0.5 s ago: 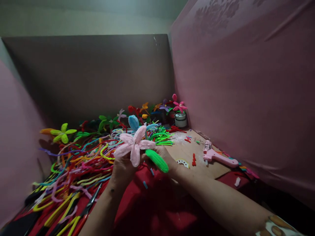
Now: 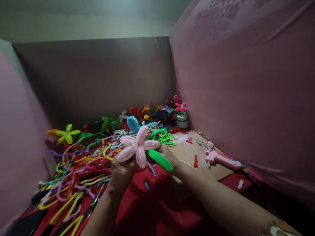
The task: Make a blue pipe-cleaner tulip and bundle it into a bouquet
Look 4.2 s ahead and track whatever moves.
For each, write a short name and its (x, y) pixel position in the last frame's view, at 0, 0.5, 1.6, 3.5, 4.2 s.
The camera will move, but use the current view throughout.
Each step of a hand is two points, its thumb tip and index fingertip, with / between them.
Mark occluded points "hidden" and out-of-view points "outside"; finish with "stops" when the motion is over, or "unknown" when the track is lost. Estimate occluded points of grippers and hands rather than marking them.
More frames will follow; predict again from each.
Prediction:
pink and blue pipe-cleaner flower bouquet: (140, 146) (149, 136) (143, 146) (143, 138) (140, 142)
left hand: (136, 150)/(137, 145) (125, 145)/(125, 142) (142, 149)/(141, 152) (147, 149)/(148, 153) (149, 150)/(147, 158)
right hand: (146, 154)/(148, 157) (149, 150)/(144, 158) (146, 160)/(148, 167) (150, 147)/(152, 140) (150, 150)/(147, 143)

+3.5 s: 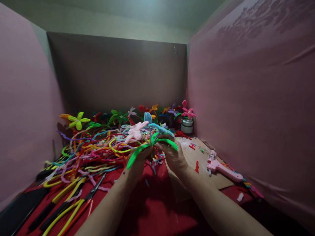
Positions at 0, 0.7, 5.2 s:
right hand: (158, 145)/(160, 138) (158, 147)/(156, 140) (154, 153)/(148, 155)

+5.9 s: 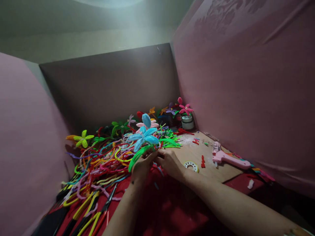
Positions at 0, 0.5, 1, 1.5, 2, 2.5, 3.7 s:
pink and blue pipe-cleaner flower bouquet: (146, 139) (151, 138) (152, 139) (149, 138) (146, 139) (145, 138) (155, 141)
left hand: (158, 152)/(155, 152) (158, 152)/(157, 158) (157, 152)/(157, 158) (156, 150)/(156, 157) (153, 151)/(151, 158) (153, 150)/(153, 152) (164, 154)/(159, 159)
right hand: (155, 158)/(151, 160) (160, 145)/(161, 139) (158, 153)/(155, 150) (162, 145)/(161, 137) (154, 154)/(153, 155) (157, 157)/(156, 162) (161, 143)/(163, 145)

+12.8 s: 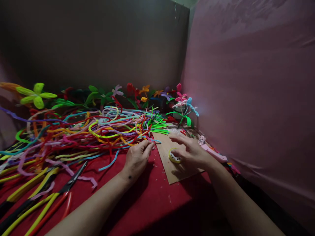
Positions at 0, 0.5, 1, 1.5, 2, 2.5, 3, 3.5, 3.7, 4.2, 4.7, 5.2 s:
left hand: (153, 144)/(154, 149) (123, 125)/(123, 128) (113, 125)/(111, 124) (124, 119)/(122, 120) (125, 130)/(123, 134) (115, 119)/(115, 120) (139, 117)/(140, 116) (144, 127)/(144, 128) (145, 124)/(146, 121) (151, 127)/(152, 127) (152, 127)/(152, 127) (151, 124)/(151, 126)
right hand: (173, 151)/(168, 140) (135, 145)/(134, 149) (117, 190)/(133, 187) (115, 194)/(129, 194) (115, 191)/(128, 190) (114, 191)/(129, 190) (114, 190)/(128, 190) (111, 193)/(127, 191) (111, 194)/(126, 191) (107, 199)/(123, 192) (108, 196)/(123, 192) (112, 192)/(126, 190)

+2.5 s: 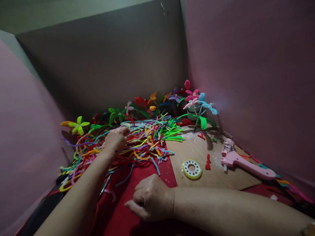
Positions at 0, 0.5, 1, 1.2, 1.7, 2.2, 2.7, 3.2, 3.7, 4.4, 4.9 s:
left hand: (127, 134)/(129, 134) (147, 128)/(149, 127) (156, 135)/(157, 137) (157, 132)/(159, 129) (163, 135)/(165, 134) (165, 134)/(166, 133) (162, 132)/(163, 134) (154, 141)/(154, 139) (156, 142)/(158, 136) (160, 143)/(160, 133) (159, 142)/(159, 133)
right hand: (125, 210)/(142, 208) (126, 209)/(141, 208) (124, 211)/(140, 209) (124, 212)/(139, 209) (119, 218)/(137, 209) (121, 214)/(137, 208) (125, 209)/(139, 207) (128, 202)/(143, 203) (161, 133)/(159, 131) (168, 133)/(169, 135) (174, 130)/(173, 130)

